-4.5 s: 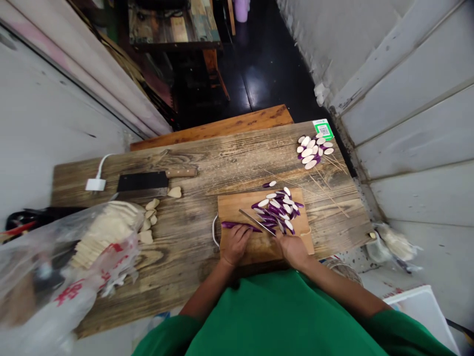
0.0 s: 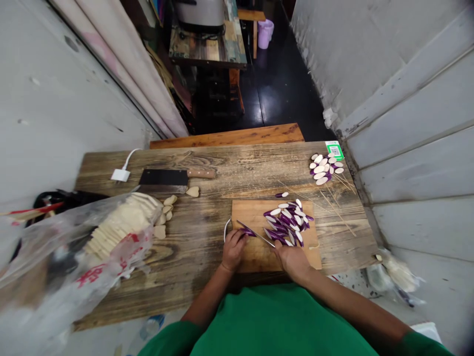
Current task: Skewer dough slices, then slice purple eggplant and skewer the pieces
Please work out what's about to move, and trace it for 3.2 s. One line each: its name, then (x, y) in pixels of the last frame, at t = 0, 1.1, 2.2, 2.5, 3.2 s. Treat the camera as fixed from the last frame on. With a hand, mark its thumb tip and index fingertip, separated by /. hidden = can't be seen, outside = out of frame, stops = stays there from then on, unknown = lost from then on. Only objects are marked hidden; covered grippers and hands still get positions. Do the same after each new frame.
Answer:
steel cleaver: (258, 235) (256, 233) (315, 225) (335, 247) (245, 218)
left hand: (245, 241)/(250, 235) (244, 240)/(249, 235) (241, 244)/(243, 234) (251, 240)/(253, 227) (213, 278)/(219, 274)
right hand: (276, 249)/(278, 249) (273, 247)/(275, 244) (320, 251)/(322, 253) (340, 275)/(341, 272) (269, 230)/(261, 218)

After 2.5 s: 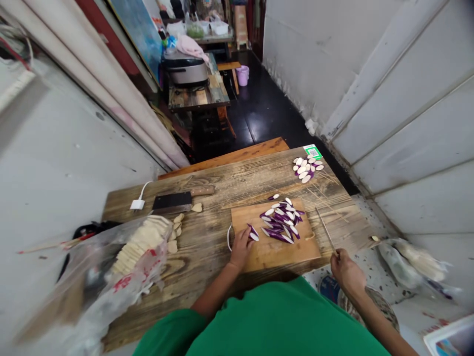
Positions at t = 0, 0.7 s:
steel cleaver: (326, 231) (241, 218)
left hand: (252, 240)/(252, 228) (221, 277)/(226, 274)
right hand: (334, 255)/(336, 254) (261, 224)/(254, 216)

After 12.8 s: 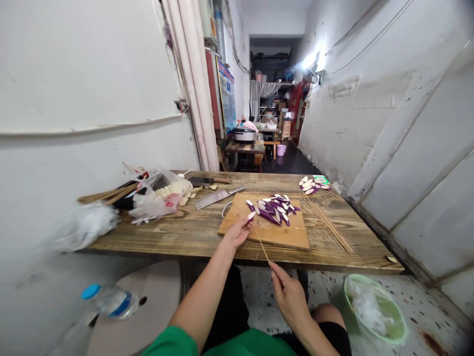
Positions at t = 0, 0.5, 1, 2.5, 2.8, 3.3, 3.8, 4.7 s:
single bamboo skewer: (263, 247) (268, 246) (270, 247) (293, 252) (290, 255) (281, 256) (278, 257) (275, 259)
eggplant slice: (250, 217) (256, 216) (260, 218) (294, 249) (291, 254) (281, 256) (278, 257) (277, 263)
eggplant slice: hidden hidden hidden (255, 208) (262, 212) (258, 225) stops
left hand: (249, 219)/(250, 217) (254, 219)/(255, 217) (259, 221)/(259, 220) (262, 222)/(264, 215) (259, 216)/(264, 208) (258, 229)/(256, 224) (258, 227)/(258, 224) (256, 221)/(260, 221)
right hand: (274, 275)/(267, 262) (277, 268)/(270, 257) (279, 270)/(273, 258) (294, 257)/(288, 261) (292, 262)/(286, 267) (283, 263)/(277, 270) (280, 265)/(275, 272) (280, 273)/(274, 279)

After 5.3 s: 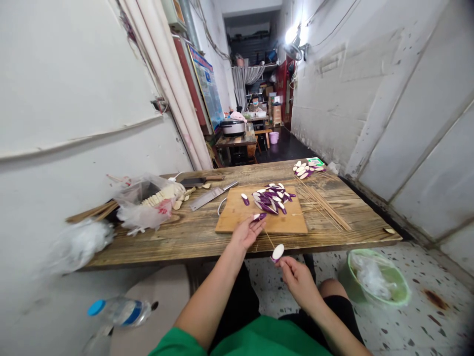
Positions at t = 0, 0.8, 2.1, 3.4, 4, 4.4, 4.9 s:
single bamboo skewer: (274, 248) (274, 248) (276, 250) (287, 238) (286, 239) (281, 240) (269, 248)
eggplant slice: (278, 253) (278, 254) (279, 255) (289, 235) (285, 233) (280, 235) (267, 242)
eggplant slice: (259, 217) (258, 214) (260, 216) (282, 229) (280, 227) (274, 229) (260, 238)
eggplant slice: (245, 199) (245, 199) (245, 199) (245, 199) (245, 199) (245, 197) (245, 209)
left hand: (254, 217)/(257, 215) (252, 215)/(255, 212) (258, 214)/(258, 213) (273, 220)/(276, 221) (250, 209)/(250, 205) (250, 199)/(245, 199) (244, 212)/(244, 208)
right hand: (280, 260)/(274, 266) (281, 262)/(274, 268) (282, 265)/(277, 272) (291, 245)/(283, 245) (289, 250)/(282, 251) (285, 252)/(278, 255) (274, 258)/(268, 262)

